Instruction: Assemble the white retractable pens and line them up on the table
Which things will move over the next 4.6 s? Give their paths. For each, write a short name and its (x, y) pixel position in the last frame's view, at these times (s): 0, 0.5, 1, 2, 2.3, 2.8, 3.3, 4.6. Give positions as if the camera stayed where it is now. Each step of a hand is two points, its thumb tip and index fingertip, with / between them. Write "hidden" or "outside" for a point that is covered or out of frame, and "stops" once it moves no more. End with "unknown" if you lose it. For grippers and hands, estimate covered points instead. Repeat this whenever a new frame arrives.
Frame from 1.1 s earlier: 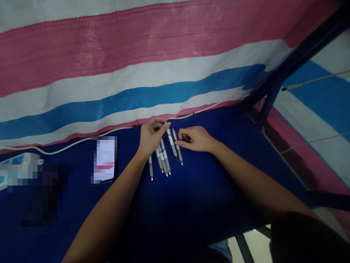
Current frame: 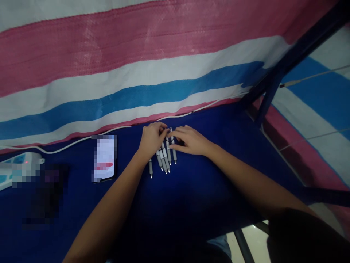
white pen with grey grip: (165, 154) (165, 154) (165, 153) (162, 146) (156, 132) (164, 135) (166, 134) (166, 130)
left hand: (168, 130)/(168, 129) (165, 131)/(159, 133) (169, 131)/(160, 137) (154, 122)/(149, 130) (146, 117)/(147, 124) (159, 131)/(159, 136) (159, 131)/(159, 136) (156, 132)/(159, 132)
right hand: (169, 148)/(168, 140) (168, 153)/(169, 145) (169, 152)/(170, 146) (168, 148)/(165, 142) (164, 139)/(171, 148) (172, 134)/(176, 143) (171, 136)/(175, 140) (177, 129)/(180, 126)

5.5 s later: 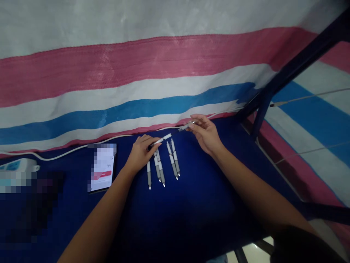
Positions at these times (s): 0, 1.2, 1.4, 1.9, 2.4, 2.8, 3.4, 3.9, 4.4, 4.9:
white pen with grey grip: (166, 137) (168, 141) (169, 142) (167, 143) (168, 141) (160, 144) (159, 151) (158, 149) (163, 154) (163, 153)
left hand: (160, 144)/(161, 141) (159, 144)/(162, 143) (161, 145)/(163, 144) (162, 146)/(163, 146) (162, 142)/(162, 139) (155, 130)/(153, 125) (159, 134)/(157, 130) (156, 133)/(151, 131) (162, 137)/(157, 136) (163, 137)/(157, 134)
right hand: (188, 126)/(189, 118) (178, 134)/(184, 139) (176, 141)/(181, 142) (177, 138)/(183, 145) (178, 137)/(189, 149) (177, 138)/(179, 149) (170, 151)/(169, 149) (166, 160)/(163, 155) (175, 141)/(173, 137) (175, 141)/(173, 135)

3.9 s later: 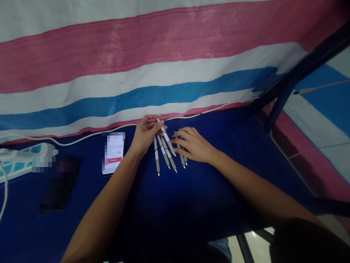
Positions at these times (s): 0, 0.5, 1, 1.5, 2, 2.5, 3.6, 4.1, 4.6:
white pen with grey grip: (166, 137) (171, 142) (171, 141) (171, 142) (171, 143) (172, 141) (173, 142) (174, 143) (172, 145)
left hand: (165, 121)/(159, 119) (171, 125)/(166, 124) (171, 125)/(165, 122) (171, 125)/(164, 122) (171, 125)/(166, 123) (170, 124)/(163, 119) (173, 125)/(166, 118) (173, 125)/(169, 123) (171, 124)/(167, 125)
right hand: (174, 148)/(171, 143) (184, 130)/(181, 126) (183, 130)/(182, 124) (182, 131)/(180, 131) stops

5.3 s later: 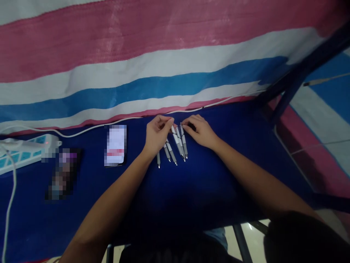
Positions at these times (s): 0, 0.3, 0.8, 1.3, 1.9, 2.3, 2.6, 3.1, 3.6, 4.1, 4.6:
white pen with grey grip: (158, 155) (158, 155) (158, 155) (158, 155) (158, 155) (158, 155) (158, 155) (158, 155) (158, 155) (164, 149) (161, 149)
left hand: (175, 117)/(171, 119) (177, 120)/(173, 118) (177, 125)/(174, 124) (173, 133)/(178, 132) (179, 133)/(178, 132) (169, 129)/(162, 131) (171, 128)/(165, 127) (170, 126)/(163, 126) (172, 127)/(164, 128) stops

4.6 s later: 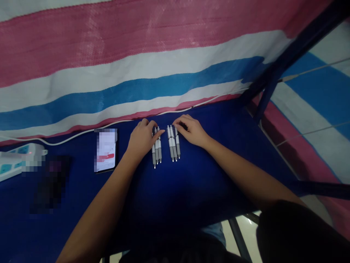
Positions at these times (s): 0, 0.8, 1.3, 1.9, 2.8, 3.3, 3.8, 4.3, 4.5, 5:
white pen with grey grip: (160, 145) (153, 135) (156, 116) (152, 143) (162, 149) (159, 153) (154, 164) (144, 163) (151, 163) (139, 163)
left hand: (162, 131)/(157, 128) (154, 120)/(150, 123) (157, 107)/(150, 107) (147, 144)/(149, 144) (154, 151)/(153, 154) (162, 158)/(158, 153) (161, 159)/(154, 167) (155, 152)/(155, 160) (157, 157)/(156, 151) (150, 147)/(157, 157)
right hand: (175, 124)/(173, 127) (176, 124)/(173, 126) (168, 122)/(179, 135) (162, 146)/(180, 149) (171, 148)/(175, 146) (168, 141)/(176, 142) (165, 139)/(176, 139) (163, 138)/(169, 136) (167, 146)/(176, 145) (160, 141)/(167, 136)

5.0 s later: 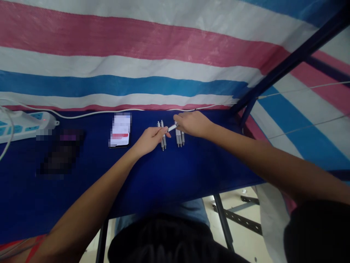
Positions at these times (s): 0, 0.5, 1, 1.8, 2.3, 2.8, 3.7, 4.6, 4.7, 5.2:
left hand: (168, 127)/(170, 138) (161, 126)/(163, 131) (162, 128)/(162, 132) (164, 132)/(164, 131) (162, 131)/(163, 130) (162, 130)/(163, 130) (164, 132)/(163, 132) (165, 134)/(166, 133) (165, 133)/(166, 132) (164, 131)/(165, 129)
right hand: (174, 126)/(178, 124) (180, 117)/(177, 123) (180, 121)/(180, 118) (179, 120)/(184, 119) (187, 116)/(193, 109) (197, 111)/(202, 108) (191, 116)/(194, 113) (181, 121)/(180, 123) (180, 125)/(180, 124) (182, 129)/(184, 131)

